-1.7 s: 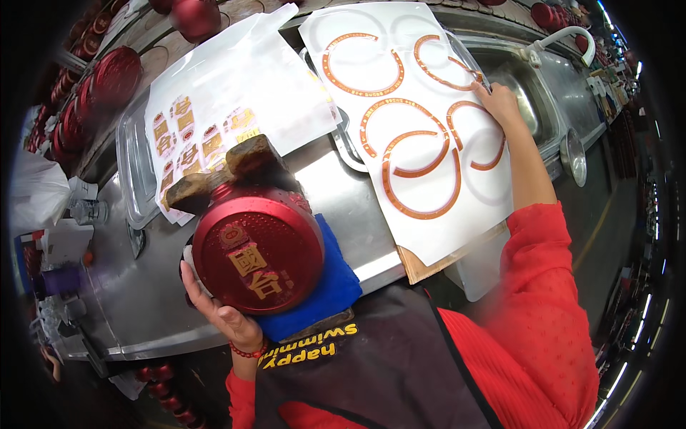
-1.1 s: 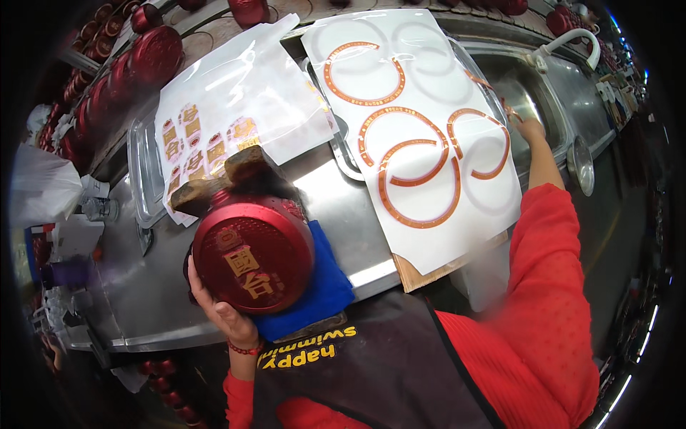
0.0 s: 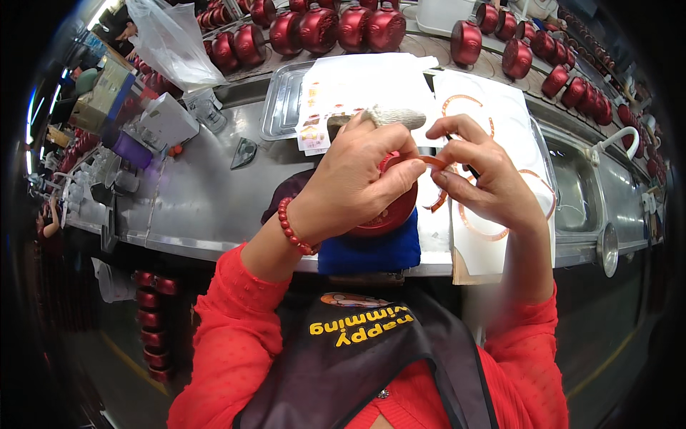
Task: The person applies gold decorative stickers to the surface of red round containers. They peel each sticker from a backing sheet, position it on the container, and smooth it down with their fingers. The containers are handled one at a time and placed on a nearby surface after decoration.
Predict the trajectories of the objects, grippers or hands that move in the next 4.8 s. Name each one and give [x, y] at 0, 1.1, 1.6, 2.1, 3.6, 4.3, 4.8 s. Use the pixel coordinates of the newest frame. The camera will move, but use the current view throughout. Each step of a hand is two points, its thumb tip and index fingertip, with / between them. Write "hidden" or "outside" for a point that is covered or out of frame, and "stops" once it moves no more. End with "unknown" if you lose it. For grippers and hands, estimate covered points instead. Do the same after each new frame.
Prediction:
gold ring sticker: [435, 172] [364, 147] [363, 148] [363, 149] [355, 152] [349, 159] [343, 157]
red round bottle: [388, 202] [370, 193] [369, 195] [369, 194] [369, 194] [369, 195] [362, 192]
left hand: [419, 168]/[406, 165] [343, 146]/[331, 158] [339, 154]/[327, 166] [340, 155]/[327, 166] [343, 153]/[334, 162] [348, 183]/[330, 170] [320, 174]/[315, 184]
right hand: [437, 179]/[444, 174] [399, 174]/[388, 145] [394, 177]/[385, 147] [393, 175]/[387, 147] [383, 174]/[367, 143] [391, 173]/[365, 141] [389, 174]/[365, 142]

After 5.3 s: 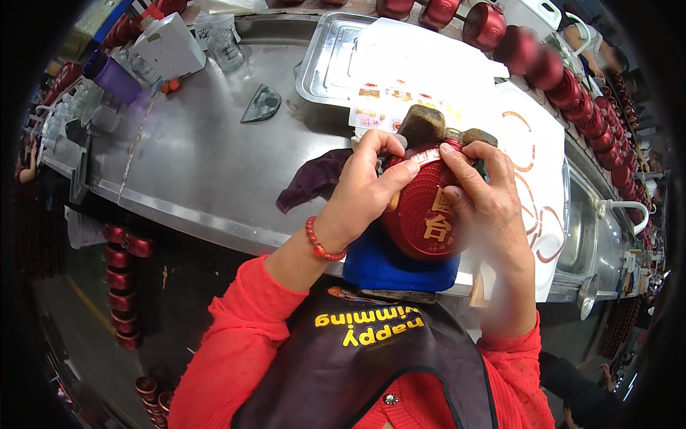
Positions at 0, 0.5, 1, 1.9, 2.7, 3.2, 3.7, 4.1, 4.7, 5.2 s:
gold ring sticker: [426, 157] [419, 158] [422, 157] [424, 158] [416, 162] [417, 162] [417, 161] [417, 161] [447, 156] [477, 183]
red round bottle: [427, 205] [428, 204] [427, 205] [428, 203] [426, 203] [427, 203] [428, 203] [427, 202] [434, 205] [441, 215]
left hand: [412, 161]/[400, 154] [387, 207]/[387, 194] [418, 170]/[397, 154] [407, 168]/[405, 155] [406, 216]/[397, 148] [406, 218]/[396, 148] [405, 226]/[390, 149] [400, 234]/[379, 149] [428, 209]/[425, 151] [459, 223]/[467, 165]

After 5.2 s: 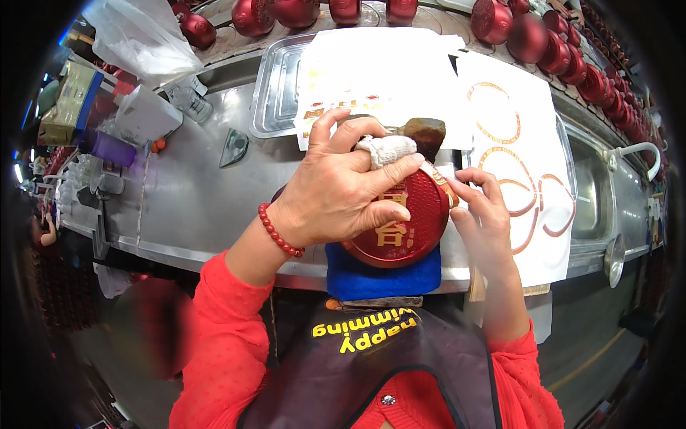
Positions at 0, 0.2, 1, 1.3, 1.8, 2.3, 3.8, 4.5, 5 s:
gold ring sticker: [434, 174] [439, 179] [442, 212] [440, 233] [436, 240] [437, 195] [384, 199] [384, 198] [385, 205]
red round bottle: [401, 217] [403, 220] [403, 230] [413, 230] [414, 233] [399, 228] [384, 199] stops
left hand: [411, 223]/[415, 159] [417, 223]/[418, 158] [426, 236]/[440, 180] [432, 256]/[442, 198] [436, 258]/[443, 205] [427, 224]/[429, 171] [399, 259]/[406, 257] [392, 265]/[417, 249] [381, 262]/[385, 263]
right hand: [446, 209]/[450, 180] [450, 213]/[456, 206] [437, 240]/[444, 237] [427, 266]/[434, 258] [431, 280]/[428, 271] [441, 241]/[436, 209] [447, 245]/[435, 215] [425, 230]/[439, 182] [422, 235]/[439, 182]

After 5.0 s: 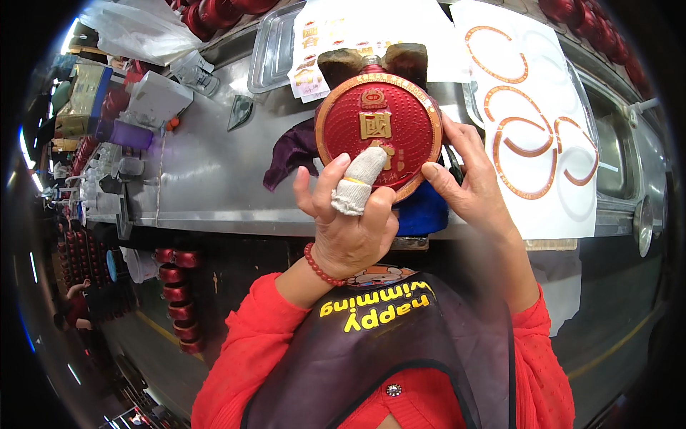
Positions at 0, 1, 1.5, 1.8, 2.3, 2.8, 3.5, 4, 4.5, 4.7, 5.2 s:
left hand: [381, 200]/[383, 198] [355, 198]/[342, 195] [367, 203]/[354, 192] [365, 204]/[355, 189] [364, 199]/[361, 196] [357, 199]/[355, 199] [352, 199]/[335, 189] [334, 193]/[341, 190] [324, 199]/[340, 189] [328, 200]/[342, 190] [349, 192]/[340, 190]
right hand: [422, 168]/[436, 113] [413, 178]/[441, 110] [413, 177]/[440, 110] [408, 181]/[439, 110] [413, 178]/[441, 111] [419, 170]/[439, 110] [415, 175]/[439, 111] [440, 131]/[435, 106] [433, 101]/[420, 102] [431, 100]/[420, 103] [434, 132]/[432, 103]

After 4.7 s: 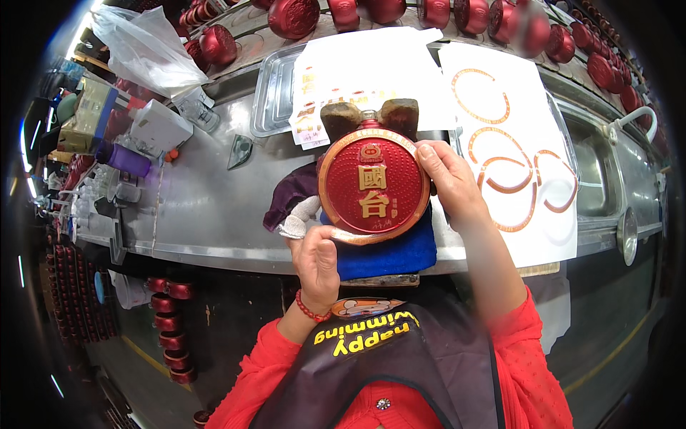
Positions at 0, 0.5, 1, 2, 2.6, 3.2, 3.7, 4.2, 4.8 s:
gold ring sticker: [374, 186] [373, 184] [375, 181] [384, 178] [385, 178] [383, 179] [384, 179] stops
left hand: [328, 242]/[339, 233] [346, 235]/[337, 232] [348, 230]/[337, 227] [367, 228]/[321, 190] [367, 226]/[320, 187] unknown
right hand: [420, 148]/[410, 150] [422, 179]/[421, 149] [404, 223]/[430, 154] [402, 228]/[435, 156] [405, 229]/[435, 158] [401, 229]/[429, 155] [410, 224]/[431, 159] stops

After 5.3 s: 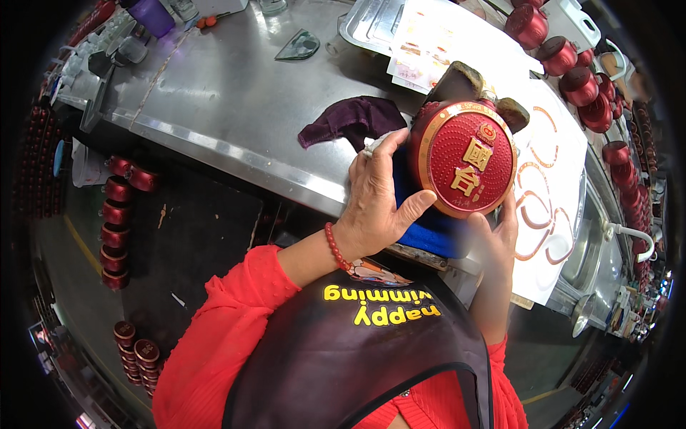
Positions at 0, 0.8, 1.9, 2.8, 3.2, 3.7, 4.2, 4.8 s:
left hand: [435, 201]/[398, 130] [436, 200]/[401, 130] [437, 267]/[435, 194] [436, 112]/[438, 103] [437, 125]/[439, 102] [432, 118]/[436, 93] [489, 147]/[504, 115] [453, 237]/[476, 212]
right hand: [468, 213]/[496, 167] [462, 213]/[502, 168] [461, 213]/[499, 169] [456, 222]/[492, 172] [458, 220]/[492, 171] [456, 220]/[493, 171] [442, 225]/[495, 168] [508, 210]/[519, 196]

